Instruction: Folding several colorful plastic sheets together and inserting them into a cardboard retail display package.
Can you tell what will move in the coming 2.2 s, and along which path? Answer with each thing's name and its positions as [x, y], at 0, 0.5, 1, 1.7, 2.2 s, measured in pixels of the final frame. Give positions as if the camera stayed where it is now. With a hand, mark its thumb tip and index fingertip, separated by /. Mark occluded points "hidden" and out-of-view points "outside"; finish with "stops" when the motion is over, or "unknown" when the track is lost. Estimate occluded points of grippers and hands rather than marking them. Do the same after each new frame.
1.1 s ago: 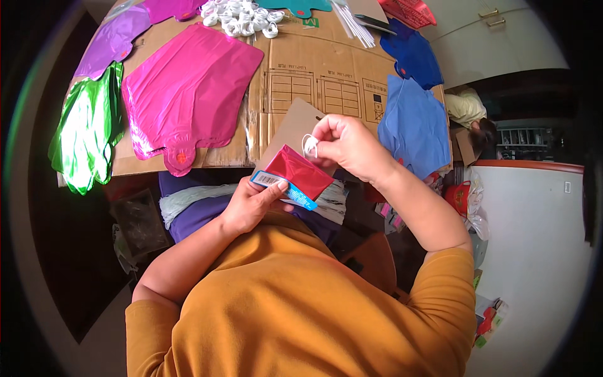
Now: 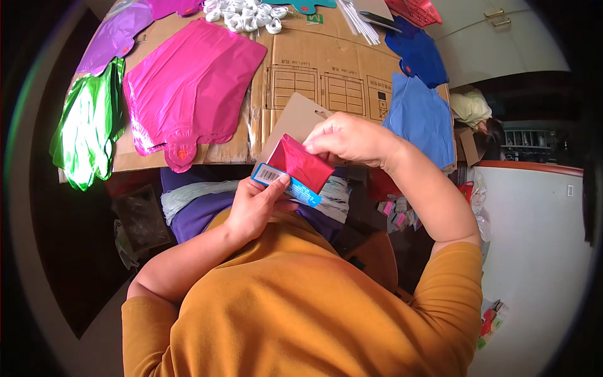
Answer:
left hand: [284, 176]/[293, 180] [284, 175]/[291, 179] [286, 176]/[292, 178] [285, 175]/[289, 183] [277, 178]/[279, 193]
right hand: [309, 154]/[306, 158] [303, 155]/[302, 147] [303, 152]/[303, 144] [305, 157]/[323, 124] outside

